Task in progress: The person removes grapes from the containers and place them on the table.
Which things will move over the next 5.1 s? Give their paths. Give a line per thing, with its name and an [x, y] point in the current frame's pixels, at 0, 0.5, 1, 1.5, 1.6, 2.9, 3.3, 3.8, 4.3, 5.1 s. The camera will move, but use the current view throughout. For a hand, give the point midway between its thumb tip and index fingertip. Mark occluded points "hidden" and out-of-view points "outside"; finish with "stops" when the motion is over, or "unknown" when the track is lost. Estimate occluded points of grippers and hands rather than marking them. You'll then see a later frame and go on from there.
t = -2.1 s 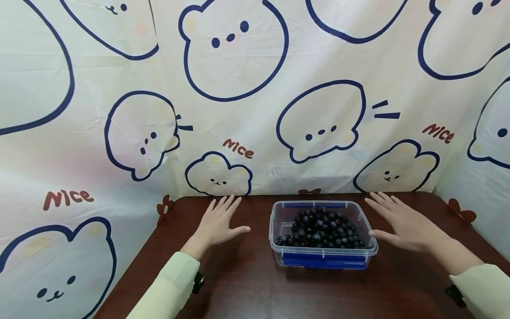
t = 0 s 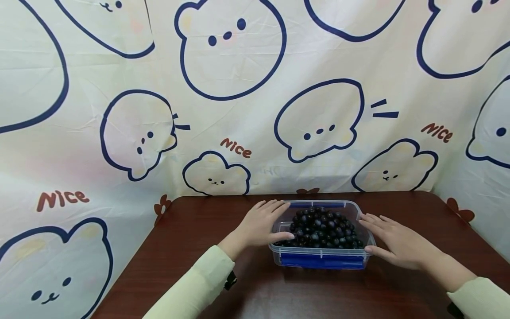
bunch of dark grapes: [312, 218] [312, 218] [312, 218] [312, 218] [312, 218] [322, 217] stops
left hand: [286, 219] [303, 218] [313, 215] [317, 216] [317, 216] [319, 217] [320, 218] [319, 220] [319, 219] [321, 206]

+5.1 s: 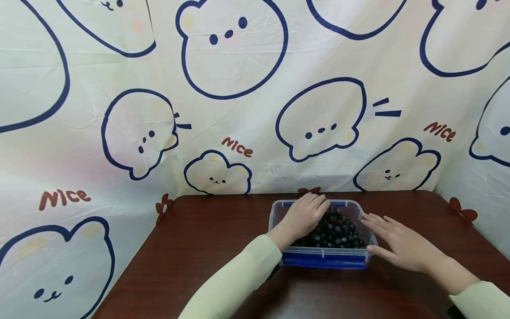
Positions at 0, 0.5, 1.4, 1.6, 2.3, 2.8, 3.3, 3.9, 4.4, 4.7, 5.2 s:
bunch of dark grapes: [327, 217] [321, 215] [304, 206] [298, 203] [273, 194] [254, 190] [250, 192] [254, 200] [256, 207] [255, 209] [250, 213]
left hand: [322, 206] [315, 202] [296, 194] [291, 192] [265, 185] [247, 182] [242, 185] [247, 189] [248, 197] [245, 200] [240, 205]

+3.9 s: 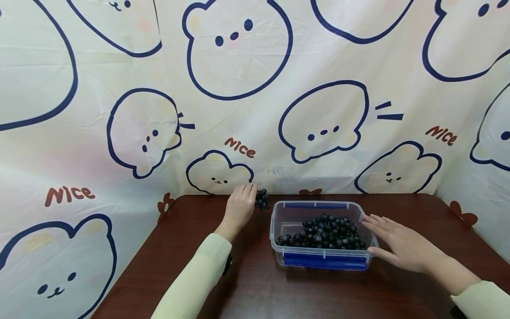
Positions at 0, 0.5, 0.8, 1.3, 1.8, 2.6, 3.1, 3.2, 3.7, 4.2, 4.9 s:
bunch of dark grapes: [259, 199] [261, 206] [260, 208] [255, 211] [252, 216] stops
left hand: [249, 189] [249, 197] [247, 201] [242, 205] [240, 215] [241, 217] [240, 216] [241, 214] [243, 206] [257, 201] [287, 210]

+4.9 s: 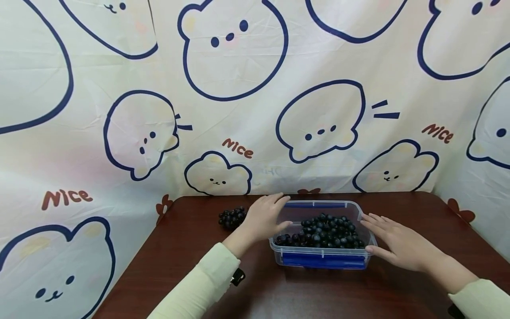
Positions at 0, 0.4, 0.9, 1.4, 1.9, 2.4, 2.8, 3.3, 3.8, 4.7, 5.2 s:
bunch of dark grapes: [300, 239] [300, 239] [300, 239] [300, 239] [300, 239] [310, 236] [312, 236] [314, 235] [314, 235] [315, 233] [317, 232]
left hand: [285, 210] [298, 220] [303, 229] [302, 237] [298, 243] [295, 240] [290, 244] [291, 243] [292, 244] [293, 241] [293, 236]

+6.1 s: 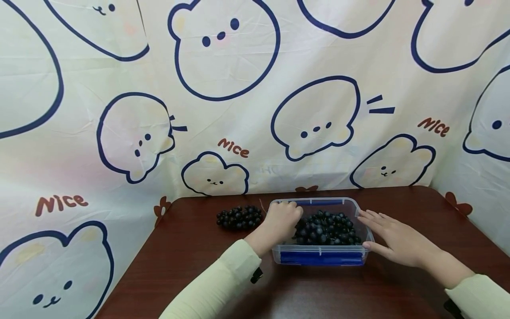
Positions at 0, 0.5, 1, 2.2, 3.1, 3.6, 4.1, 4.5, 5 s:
bunch of dark grapes: [304, 229] [301, 225] [297, 222] [285, 209] [255, 197] [233, 191] [215, 190] [207, 193] [206, 196]
left hand: [292, 221] [291, 208] [289, 204] [270, 190] [240, 182] [215, 181] [198, 186] [191, 193] [188, 200]

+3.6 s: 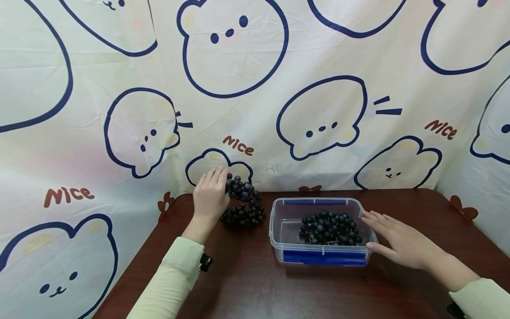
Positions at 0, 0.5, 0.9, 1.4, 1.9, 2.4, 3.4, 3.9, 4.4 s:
bunch of dark grapes: [237, 188] [220, 187] [212, 189] [210, 192] [209, 197] [211, 204] [215, 210] [214, 210] [219, 210]
left hand: [220, 177] [203, 182] [195, 189] [192, 197] [192, 204] [195, 212] [198, 220] [198, 219] [196, 216]

